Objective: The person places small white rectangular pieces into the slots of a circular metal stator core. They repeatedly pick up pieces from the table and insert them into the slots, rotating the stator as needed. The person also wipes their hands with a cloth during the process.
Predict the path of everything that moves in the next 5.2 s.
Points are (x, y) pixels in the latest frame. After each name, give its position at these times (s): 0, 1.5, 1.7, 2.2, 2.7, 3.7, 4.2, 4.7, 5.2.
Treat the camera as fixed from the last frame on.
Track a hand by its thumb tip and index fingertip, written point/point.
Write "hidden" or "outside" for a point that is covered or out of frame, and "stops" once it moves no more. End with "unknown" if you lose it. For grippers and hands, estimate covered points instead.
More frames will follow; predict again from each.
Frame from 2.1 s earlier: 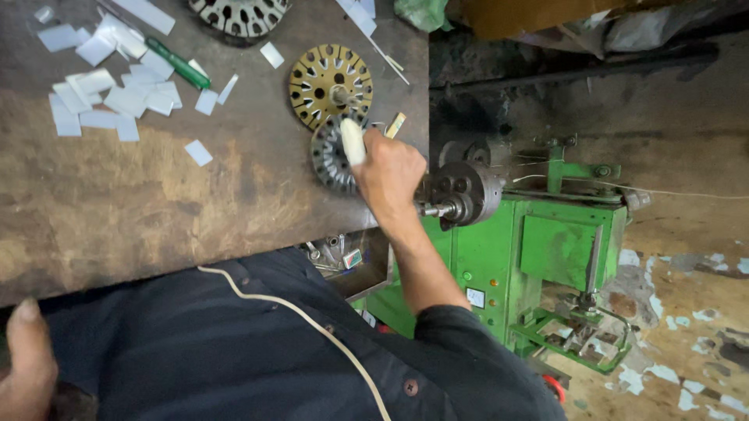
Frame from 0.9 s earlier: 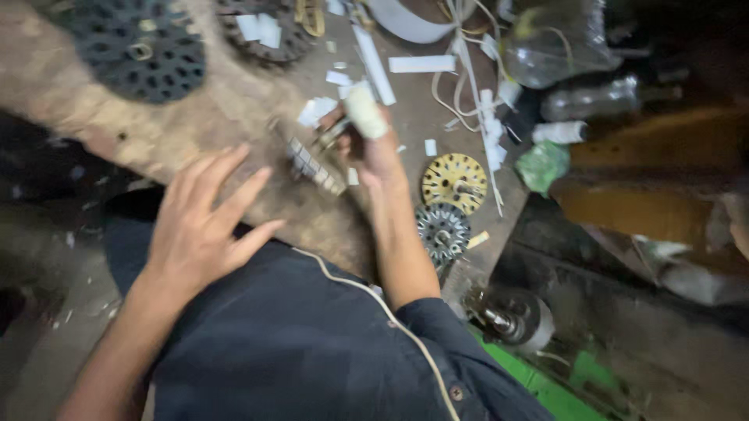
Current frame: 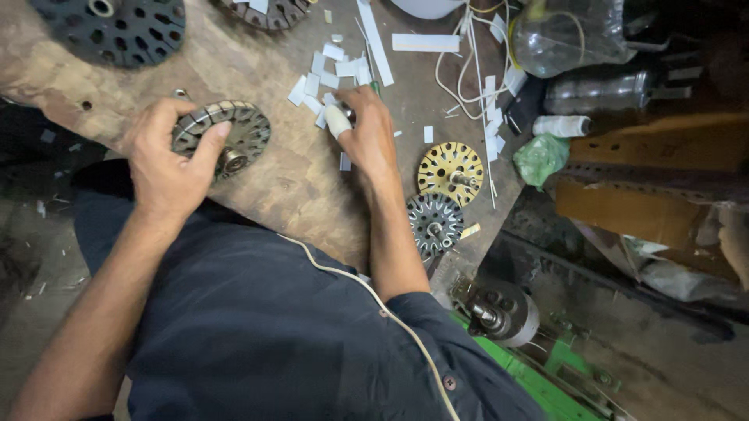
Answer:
dark slotted stator core with shaft: (222, 138) (189, 128) (190, 125) (189, 120) (200, 129) (249, 148) (238, 132) (236, 124) (216, 125)
small white rectangular piece: hidden hidden hidden hidden (203, 119) hidden hidden (246, 116) hidden
left hand: (218, 129)/(195, 124) (178, 116)/(164, 78) (178, 112)/(161, 77) (176, 108)/(168, 79) (214, 123)/(166, 97) (272, 165)/(269, 142) (256, 134)/(236, 97) (245, 125)/(227, 83) (237, 113)/(224, 86)
right hand: (331, 113)/(337, 93) (222, 124)/(221, 114) (217, 117)/(219, 109) (219, 135)/(215, 111) (257, 49)/(220, 70) (327, 117)/(299, 152) (332, 92)/(315, 96) (301, 75)/(314, 53) (264, 112)/(262, 83)

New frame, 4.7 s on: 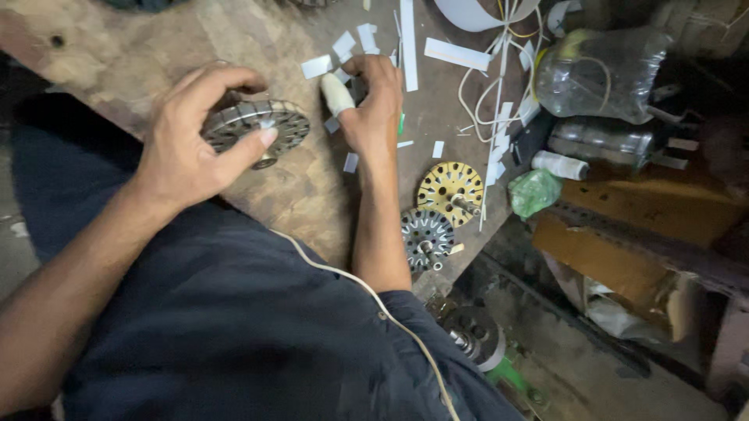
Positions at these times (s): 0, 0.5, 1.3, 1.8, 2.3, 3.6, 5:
dark slotted stator core with shaft: (255, 131) (239, 138) (194, 161) (194, 161) (194, 161) (197, 150) (231, 144)
small white rectangular piece: (267, 123) hidden hidden hidden hidden hidden (216, 112)
small white rectangular piece: hidden (271, 107) (219, 88) (237, 89) (214, 87) (215, 124) (229, 124)
left hand: (263, 132)/(253, 83) (264, 126)/(255, 93) (215, 87)/(225, 71) (221, 105)/(225, 95) (203, 86)/(202, 85) (204, 122)/(197, 125) (231, 133)/(226, 127)
right hand: (327, 79)/(347, 59) (289, 125)/(293, 92) (222, 126)/(227, 99) (247, 121)/(248, 101) (213, 130)/(223, 103) (267, 128)/(250, 70) (279, 127)/(268, 100)

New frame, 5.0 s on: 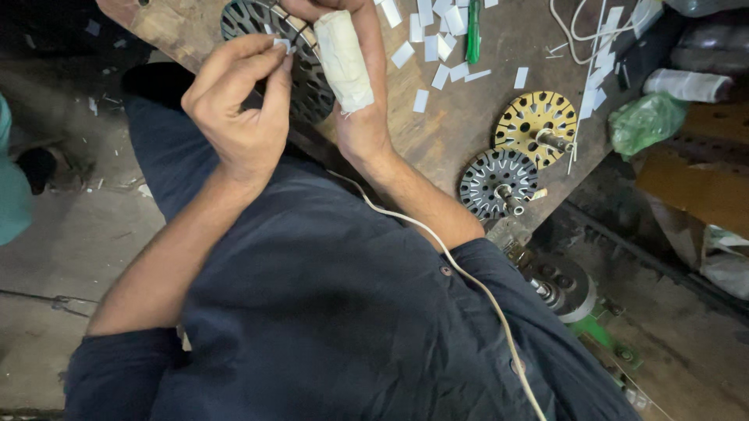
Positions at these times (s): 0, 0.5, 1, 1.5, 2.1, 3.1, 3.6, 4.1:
dark slotted stator core with shaft: (284, 61) (274, 60) (277, 58) (274, 90) (258, 80) (282, 80) (330, 83) (338, 106)
small white rectangular piece: (268, 29) (264, 24) hidden hidden hidden hidden (344, 86) hidden
small white rectangular piece: (282, 46) (280, 42) (283, 33) (282, 87) (278, 67) (311, 80) (356, 94) (365, 103)
left hand: (285, 57)/(279, 48) (279, 51)/(276, 47) (283, 50)/(280, 44) (280, 95)/(267, 95) (283, 73)/(271, 73) (301, 84)/(285, 13) (345, 94)/(352, 28) (360, 130)/(380, 104)
right hand: (333, 40)/(320, 12) (331, 50)/(334, 4) (329, 52)/(334, 3) (312, 39)/(280, 20) (320, 28)/(283, 21) (360, 47)/(319, 12) (417, 39)/(383, 10) (421, 77)/(381, 65)

